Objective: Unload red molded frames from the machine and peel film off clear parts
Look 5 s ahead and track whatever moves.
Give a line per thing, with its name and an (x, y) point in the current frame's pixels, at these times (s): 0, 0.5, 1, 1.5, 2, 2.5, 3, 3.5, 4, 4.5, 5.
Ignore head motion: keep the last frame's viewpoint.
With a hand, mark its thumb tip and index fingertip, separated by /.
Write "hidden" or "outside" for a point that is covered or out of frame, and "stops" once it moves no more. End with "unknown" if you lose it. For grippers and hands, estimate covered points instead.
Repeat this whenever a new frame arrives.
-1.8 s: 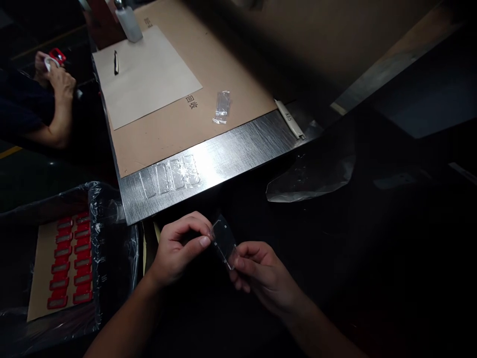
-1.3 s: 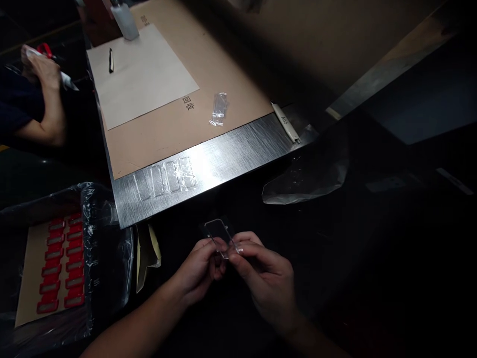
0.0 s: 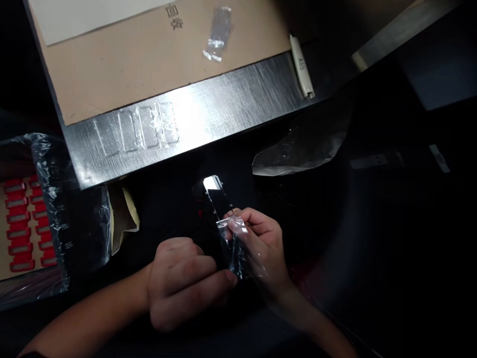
clear plastic part: (218, 199) (214, 197) (168, 207) (147, 248) (99, 209) (98, 222) hidden hidden hidden hidden hidden
clear protective film: (240, 247) (234, 246) (185, 220) (177, 242) (283, 178) hidden hidden hidden hidden hidden hidden
clear plastic part with film: (168, 123) (168, 123) (168, 123) (168, 123) (168, 123) (168, 123) (185, 139) (205, 157) (209, 202) (215, 191) (211, 200)
left hand: (221, 277)/(229, 272) (218, 270)/(222, 271) (165, 231)/(176, 211) (161, 262)/(159, 231) (116, 214)/(113, 202) (120, 210)/(111, 195) (181, 170)/(170, 131) (175, 168)/(171, 143) (193, 188)/(195, 197) (216, 203)/(214, 212) (197, 192)/(198, 190)
right hand: (229, 218)/(234, 235) (226, 218)/(226, 224) (191, 221)/(193, 228) (175, 239)/(180, 245) (290, 169)/(290, 167) (289, 158)/(293, 146) (248, 142)/(244, 153) (209, 170)/(207, 182) (222, 224)/(217, 232) (224, 219)/(219, 221) (220, 221)/(220, 233)

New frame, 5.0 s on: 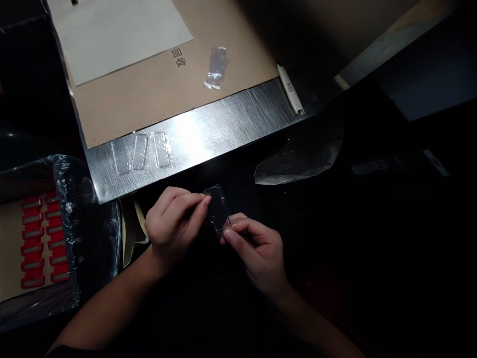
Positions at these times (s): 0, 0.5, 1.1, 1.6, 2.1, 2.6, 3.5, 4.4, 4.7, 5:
clear plastic part with film: (218, 211) (225, 206) (222, 210) (225, 212) (224, 214) (210, 228) (216, 230) (223, 210) (223, 212) (222, 215)
left hand: (205, 203)/(206, 202) (234, 279)/(239, 280) (236, 295)/(232, 259) (235, 292)/(239, 250) (224, 288)/(233, 236) (182, 235)/(198, 188) (191, 245)/(196, 205) (210, 246)/(212, 234) (208, 231)/(204, 226) (218, 235)/(219, 244)
right hand: (227, 230)/(227, 241) (235, 228)/(236, 240) (237, 239)/(236, 246) (238, 241)/(235, 245) (235, 246)/(233, 249) (225, 252)/(222, 256) (233, 247)/(231, 258) (235, 225)/(231, 234) (236, 229)/(233, 237) (237, 232)/(237, 244)

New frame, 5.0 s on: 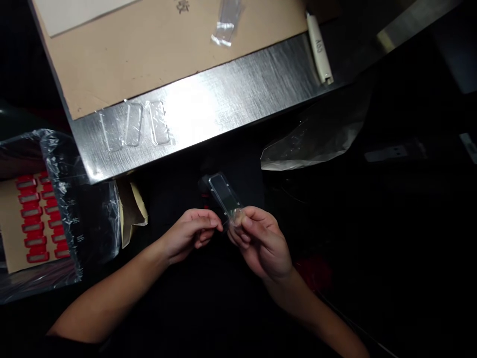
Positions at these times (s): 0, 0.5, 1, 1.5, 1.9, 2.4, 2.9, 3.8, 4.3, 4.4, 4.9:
clear plastic part with film: (226, 199) (236, 206) (236, 212) (227, 197) (228, 194) (228, 193) (222, 201) (222, 215) (215, 216) (212, 221) (230, 171)
left hand: (220, 220)/(220, 229) (221, 231)/(220, 239) (218, 224)/(217, 234) (208, 258)/(223, 231) (225, 303)/(225, 221) (218, 290)/(228, 218) (207, 273)/(234, 219) (171, 228)/(185, 177) (190, 250)/(223, 212) (184, 241)/(218, 205) (115, 178)/(124, 155)
right hand: (242, 218)/(242, 230) (256, 225)/(254, 241) (258, 233)/(255, 245) (244, 220)/(240, 229) (244, 220)/(239, 228) (241, 220)/(236, 229) (237, 222)/(230, 229) (235, 228)/(238, 245) (231, 235)/(238, 252) (229, 237)/(236, 255) (241, 183)/(241, 202)

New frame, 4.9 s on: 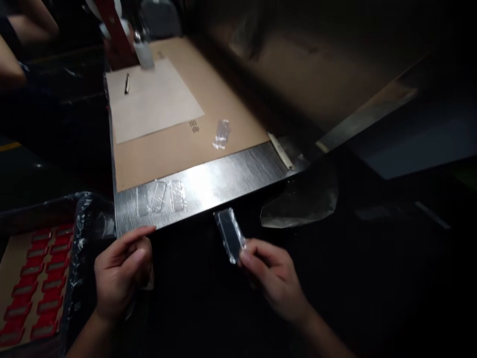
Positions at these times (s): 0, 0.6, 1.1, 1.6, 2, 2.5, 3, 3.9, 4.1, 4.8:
clear plastic part with film: (230, 235) (223, 129) stops
clear plastic part: (178, 195) (186, 203) (194, 210) (213, 262) (218, 261) (219, 263) (221, 253) (228, 259) stops
clear protective film: hidden hidden (194, 210) (213, 260) (217, 260) (217, 257) (227, 287) (247, 332) (247, 332) (227, 309)
left hand: (145, 242)/(154, 224) (180, 217)/(183, 203) (182, 219)/(182, 196) (203, 255)/(204, 256) (206, 250)/(204, 257) (199, 247)/(198, 243) (226, 311)/(229, 306) outside outside (222, 323)/(211, 320)
right hand: (239, 248)/(242, 266) (220, 184)/(223, 194) (192, 218)/(193, 228) (220, 284)/(222, 295) (223, 285)/(221, 294) (223, 289)/(224, 293) (229, 275)/(229, 292) (235, 286)/(235, 299) (235, 288)/(237, 299) (235, 293)/(238, 304)

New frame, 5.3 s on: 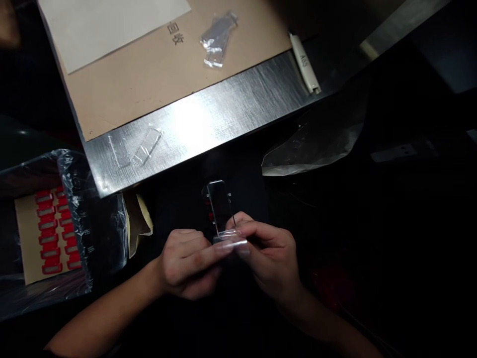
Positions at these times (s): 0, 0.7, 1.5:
clear plastic part: (221, 207) (214, 212) (190, 238)
clear protective film: (231, 245) (224, 245) (210, 229)
left hand: (216, 266)/(233, 243) (208, 279)/(224, 241) (187, 247)/(181, 232)
right hand: (231, 241)/(229, 243) (221, 247)/(221, 254) (222, 223)/(213, 221)

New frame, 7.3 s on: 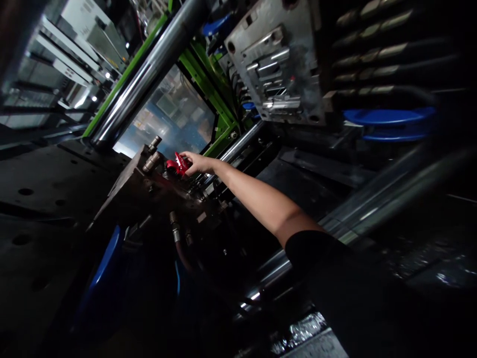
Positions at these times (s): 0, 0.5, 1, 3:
red molded frame: (171, 165) (191, 169) hidden hidden
red molded frame: (182, 164) (202, 167) hidden hidden
right hand: (185, 177)/(177, 157) (204, 191)/(196, 156) unknown

